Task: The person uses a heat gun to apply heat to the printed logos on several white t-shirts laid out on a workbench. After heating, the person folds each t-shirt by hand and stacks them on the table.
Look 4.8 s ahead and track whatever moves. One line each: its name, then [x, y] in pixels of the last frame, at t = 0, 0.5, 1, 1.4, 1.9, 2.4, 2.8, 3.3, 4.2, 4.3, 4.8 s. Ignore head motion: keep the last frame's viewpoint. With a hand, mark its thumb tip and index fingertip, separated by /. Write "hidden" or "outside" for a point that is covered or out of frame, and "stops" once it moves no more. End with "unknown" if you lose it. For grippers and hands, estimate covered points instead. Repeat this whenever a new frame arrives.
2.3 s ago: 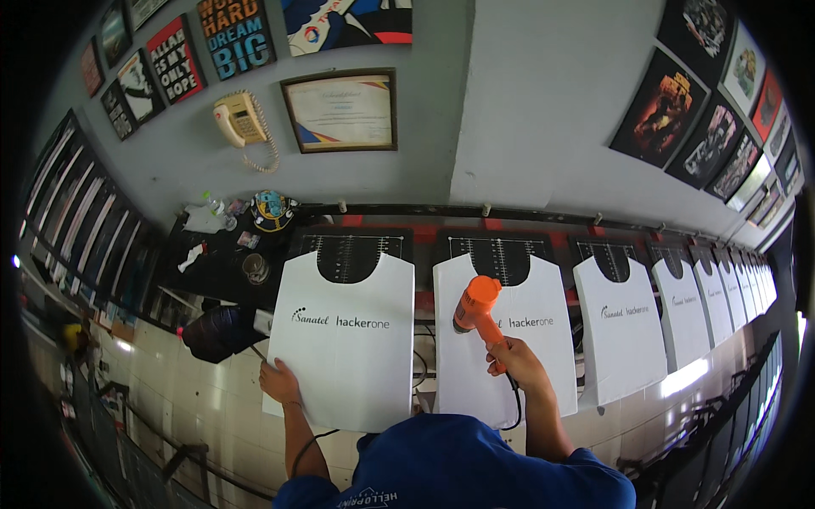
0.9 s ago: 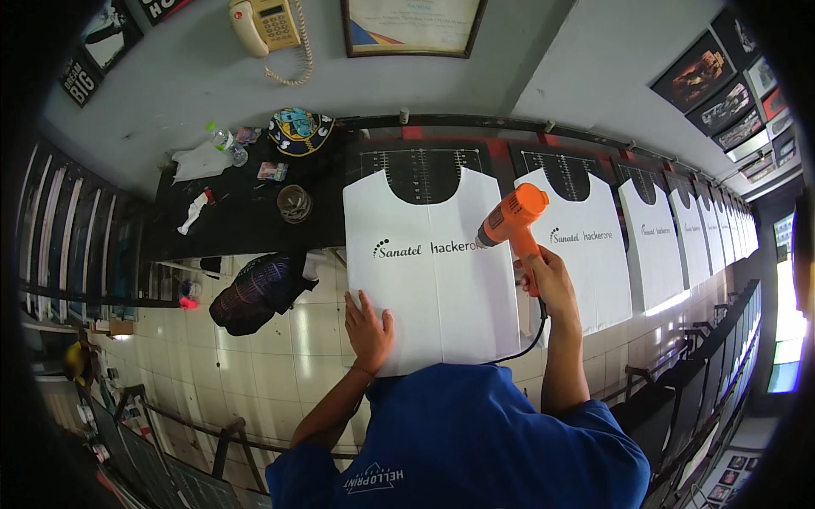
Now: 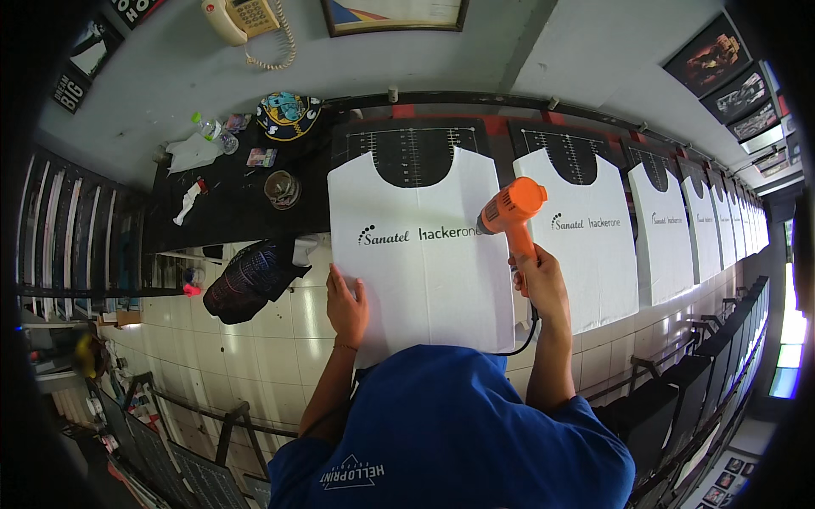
orange heat gun: [513, 211] [510, 217] [503, 214] [496, 213] [486, 212] [476, 214] [467, 214] [460, 208] [448, 213] [447, 211] [434, 215]
left hand: [357, 282]/[331, 264] [358, 282]/[331, 265] [357, 281]/[331, 264] [358, 281]/[331, 264] [358, 281]/[331, 264] [358, 281]/[331, 264] [359, 281]/[331, 264] [359, 280]/[332, 264] [358, 287]/[333, 268] [358, 289]/[334, 270] [348, 291]/[315, 269]
right hand: [520, 256]/[515, 250] [521, 262]/[516, 257] [515, 260]/[509, 256] [510, 260]/[504, 255] [499, 261]/[494, 255] [494, 262]/[488, 255] [484, 263]/[480, 255] [485, 249]/[478, 245] [468, 258]/[463, 253] [465, 255]/[461, 250] [448, 261]/[448, 255]

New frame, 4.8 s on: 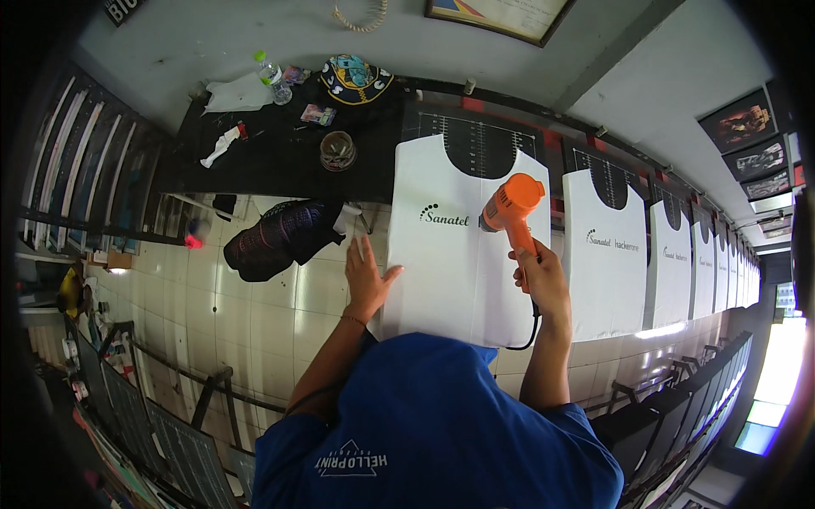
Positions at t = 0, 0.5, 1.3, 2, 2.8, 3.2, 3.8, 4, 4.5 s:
orange heat gun: [513, 206] [507, 197] [494, 204] [479, 200] [461, 195] [453, 193] [438, 192] [436, 192] [453, 180]
left hand: [394, 265]/[365, 237] [300, 231]/[276, 217] [286, 236]/[260, 232] unknown

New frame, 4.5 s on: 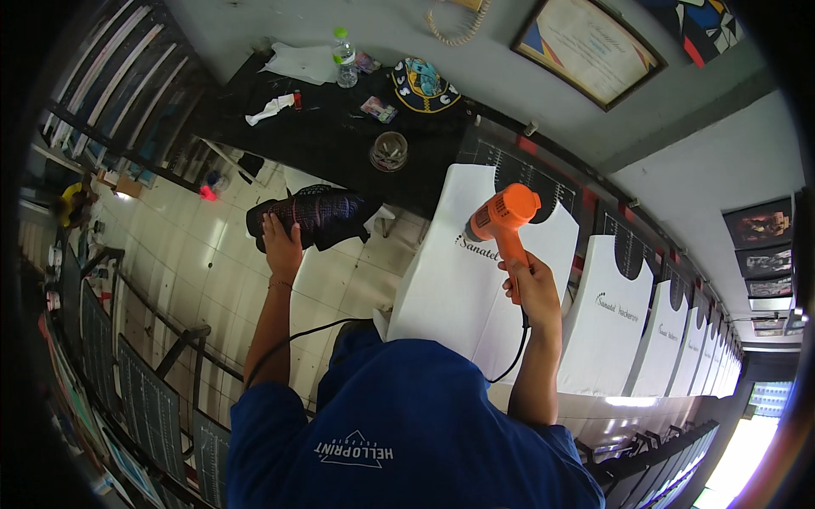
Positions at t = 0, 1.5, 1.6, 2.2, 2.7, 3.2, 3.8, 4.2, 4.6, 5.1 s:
orange heat gun: [504, 216] [516, 231] [528, 236] [160, 314] [107, 373] [124, 398] [136, 406] hidden hidden hidden
left hand: [296, 224]/[271, 214] [345, 383]/[336, 386] [345, 390]/[342, 399] [227, 399]/[234, 390] [186, 409]/[188, 396] [192, 407]/[185, 398] [196, 399]/[195, 390] [346, 422]/[358, 419] [469, 272]/[470, 237] [520, 281]/[514, 253]
right hand: [512, 260]/[505, 254] [532, 280]/[523, 269] [536, 291]/[527, 276] [179, 343]/[172, 348] [110, 377]/[113, 383] [126, 386]/[114, 391] [138, 390]/[131, 397] [184, 448]/[177, 457] [327, 475]/[339, 483] [498, 477]/[508, 475]

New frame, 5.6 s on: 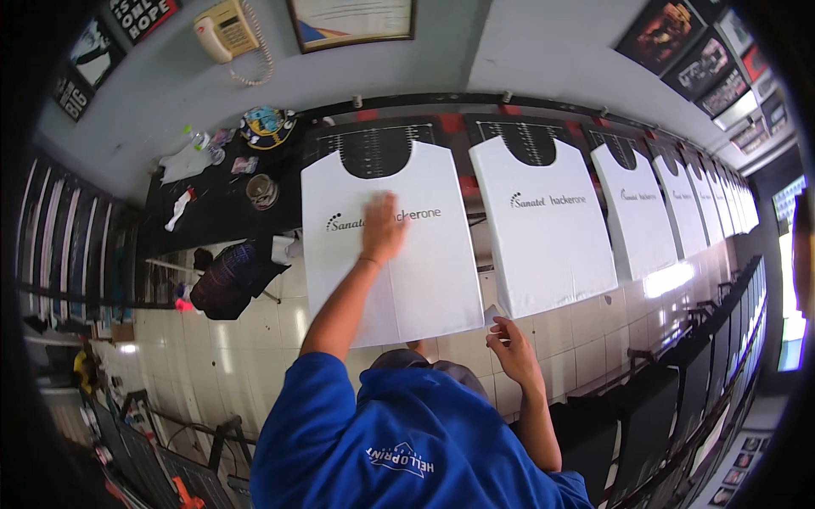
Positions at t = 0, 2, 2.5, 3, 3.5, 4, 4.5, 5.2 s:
white printed t-shirt: [388, 248] [621, 155] [605, 130] [585, 215] [558, 225] [550, 233] [535, 232] [645, 134]
left hand: [407, 218]/[392, 195] [236, 56]/[308, 18] [484, 31]/[475, 34] [490, 294]/[486, 292] [470, 331]/[465, 328] [480, 341]/[470, 332] [468, 318]/[476, 317] [522, 98]/[517, 81]
right hand: [491, 336]/[497, 319] [716, 165]/[702, 142] [704, 115]/[693, 110] [658, 250]/[650, 249] [635, 282]/[628, 282] [623, 297]/[620, 299] [599, 265]/[581, 269] [709, 166]/[702, 163]

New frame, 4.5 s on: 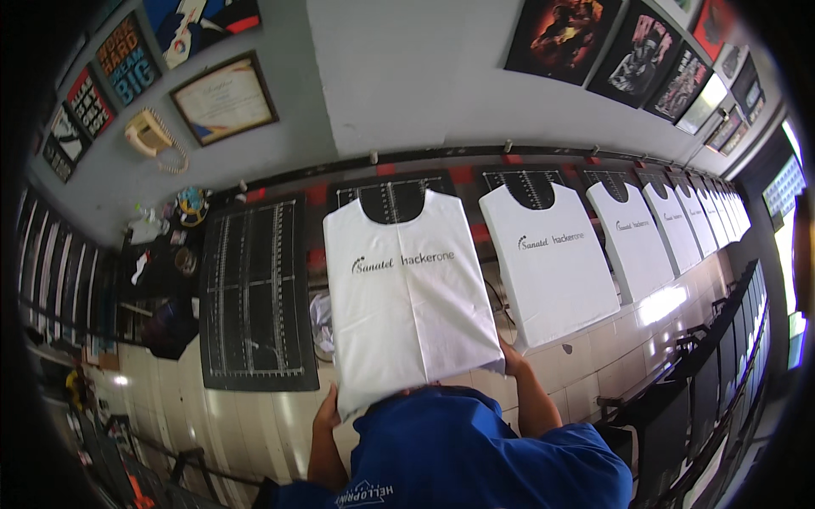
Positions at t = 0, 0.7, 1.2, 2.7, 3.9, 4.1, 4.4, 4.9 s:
white printed t-shirt: [407, 300] [444, 177] [617, 217] [552, 264] [613, 130] [597, 215] [526, 280] [515, 264]
left hand: [334, 383]/[351, 382] [206, 216]/[221, 193] [470, 128]/[473, 121] [501, 366]/[491, 362] [537, 88]/[533, 94] [495, 224]/[485, 222] [442, 348]/[440, 353] [438, 291]/[435, 296]
right hand: [496, 331]/[479, 335] [612, 187]/[599, 186] [700, 183]/[691, 176] [621, 313]/[619, 311] [692, 153]/[681, 147] [667, 217]/[658, 216] [601, 309]/[594, 315] [583, 269]/[577, 274]

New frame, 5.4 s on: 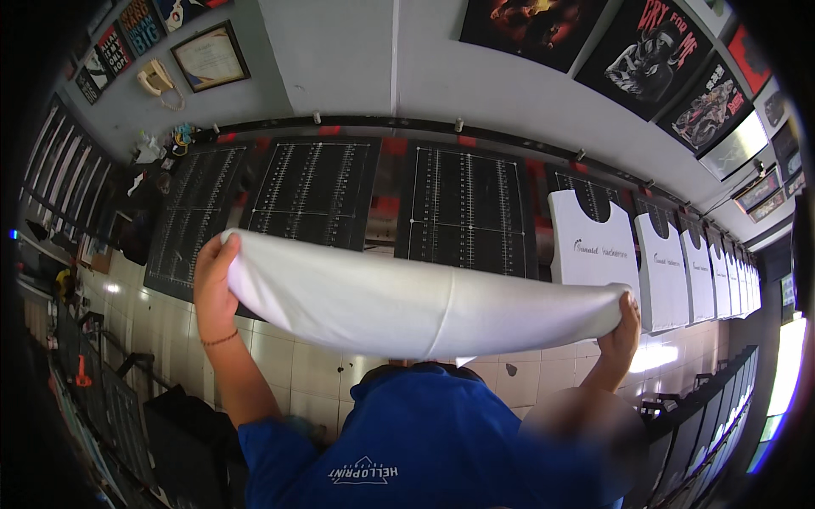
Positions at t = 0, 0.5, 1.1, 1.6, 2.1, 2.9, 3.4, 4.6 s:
white printed t-shirt: [427, 303] [444, 196] [427, 251] [474, 251] stops
white printed t-shirt: [596, 257] [596, 257] [596, 257] [622, 275] [710, 262] [732, 266] [743, 284] [679, 282]
left hand: [236, 237]/[248, 237] [240, 200]/[245, 191] [334, 281]/[328, 273] [534, 313]/[533, 314] [614, 239]/[605, 227] [706, 192]/[704, 188] [681, 308]/[675, 301] [626, 348]/[617, 345]
right hand: [623, 292]/[608, 283] [607, 245]/[600, 236] [594, 300]/[591, 299] [629, 321]/[608, 328] [694, 277]/[686, 273] [752, 243]/[747, 239] [722, 304]/[718, 302] [671, 332]/[662, 334]

